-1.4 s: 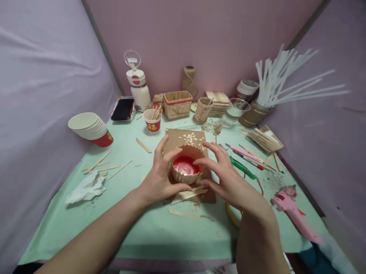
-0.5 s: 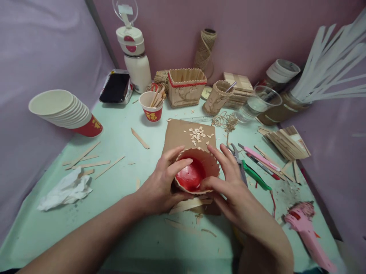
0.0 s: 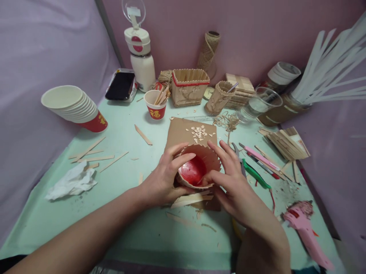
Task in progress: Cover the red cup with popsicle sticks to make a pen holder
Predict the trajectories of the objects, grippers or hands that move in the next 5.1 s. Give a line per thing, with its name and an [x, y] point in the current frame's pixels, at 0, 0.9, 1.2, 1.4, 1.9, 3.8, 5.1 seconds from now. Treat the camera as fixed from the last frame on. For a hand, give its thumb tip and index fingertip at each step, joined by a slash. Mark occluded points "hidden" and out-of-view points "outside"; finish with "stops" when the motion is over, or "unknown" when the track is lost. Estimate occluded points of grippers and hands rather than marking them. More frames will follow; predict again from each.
red cup covered with popsicle sticks: [198, 167] [198, 172] [198, 172] [198, 171] [199, 171] [195, 159] [189, 174]
left hand: [195, 190]/[195, 155] [194, 183]/[202, 163] [194, 182]/[203, 160] [194, 182]/[203, 170] [191, 185]/[197, 168] [193, 191]/[184, 145] [184, 182]/[193, 157]
right hand: [216, 181]/[205, 185] [207, 182]/[201, 185] [208, 182]/[203, 185] [209, 182]/[202, 182] [215, 182]/[204, 177] [205, 183]/[230, 141] [185, 183]/[206, 147]

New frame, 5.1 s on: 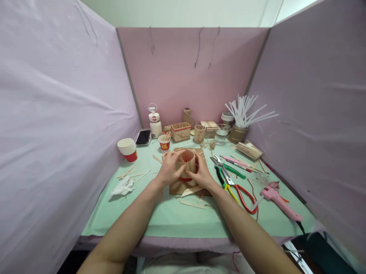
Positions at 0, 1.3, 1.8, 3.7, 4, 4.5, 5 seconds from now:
left hand: [185, 165]/[186, 151] [185, 168]/[189, 160] [187, 171]/[171, 148] [188, 173]/[184, 153] [188, 175]/[186, 155] [187, 176]/[185, 155] [179, 166]/[175, 150]

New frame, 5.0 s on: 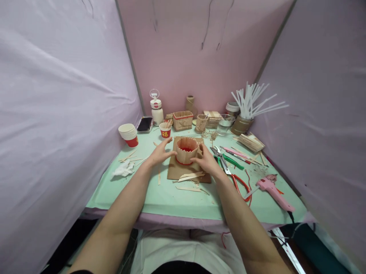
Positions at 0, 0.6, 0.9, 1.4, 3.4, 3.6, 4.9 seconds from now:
bunch of loose popsicle sticks: [190, 177] [182, 179] [180, 189] [157, 158] [155, 156] stops
left hand: [177, 152]/[175, 137] [163, 140]/[165, 140] [142, 135]/[145, 135] [138, 137]/[140, 137] [188, 161]/[183, 140] [185, 152]/[182, 141] [186, 163]/[183, 142]

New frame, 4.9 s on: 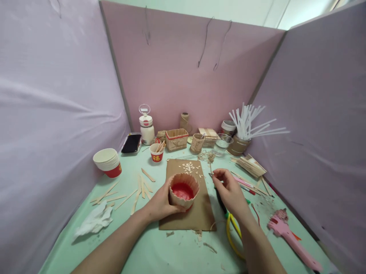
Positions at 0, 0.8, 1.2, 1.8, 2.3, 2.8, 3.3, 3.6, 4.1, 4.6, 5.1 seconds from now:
tangled length of jute twine: [208, 157] [213, 146] [241, 132] [196, 259] [150, 256] [96, 269] [123, 245] [118, 244] [121, 230] [121, 225] [120, 223]
left hand: [186, 210]/[181, 175] [184, 214]/[176, 172] [175, 216]/[168, 176] outside/[202, 244] [156, 253]/[154, 245] [89, 271]/[88, 271] [134, 257]/[120, 227] [207, 268]/[199, 233] [183, 224]/[184, 226] [175, 215]/[175, 216] [173, 207]/[169, 191]
right hand: [213, 175]/[213, 173] [217, 146]/[216, 146] [249, 131]/[247, 132] [205, 263]/[200, 258] [218, 259]/[211, 245] outside outside [194, 265]/[186, 269] [202, 221]/[200, 228] [198, 209]/[196, 211] [197, 204]/[196, 206]

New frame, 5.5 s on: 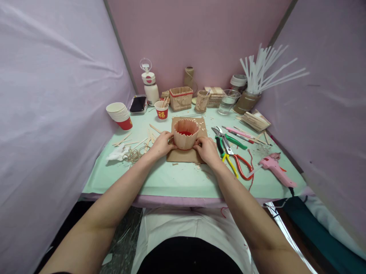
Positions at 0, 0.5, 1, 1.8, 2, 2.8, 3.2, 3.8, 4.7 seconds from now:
red cup covered with popsicle sticks: [185, 134] [185, 134] [187, 131] [192, 131] [192, 131] [192, 131] [189, 128] [190, 128] [192, 130]
left hand: [176, 147]/[176, 140] [177, 146]/[176, 137] [178, 144]/[175, 123] [182, 145]/[185, 132] [182, 145]/[184, 133] [185, 147]/[188, 131] [184, 141]/[186, 131] unknown
right hand: [195, 145]/[195, 147] [196, 145]/[196, 146] [196, 143]/[200, 135] [200, 142]/[202, 135] [200, 142]/[202, 135] [202, 143]/[201, 138] [203, 137]/[202, 133] [202, 141]/[198, 142] [206, 141]/[203, 143]

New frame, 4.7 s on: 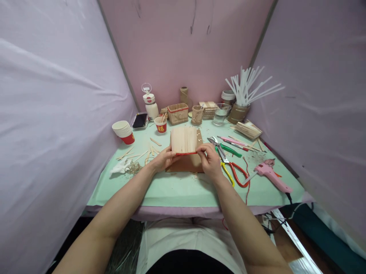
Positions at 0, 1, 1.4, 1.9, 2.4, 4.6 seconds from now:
right hand: [199, 150]/[197, 153] [199, 155]/[194, 155] [196, 156]/[192, 156] [195, 155]/[191, 155] [195, 156]/[191, 156] [188, 163]/[190, 167]

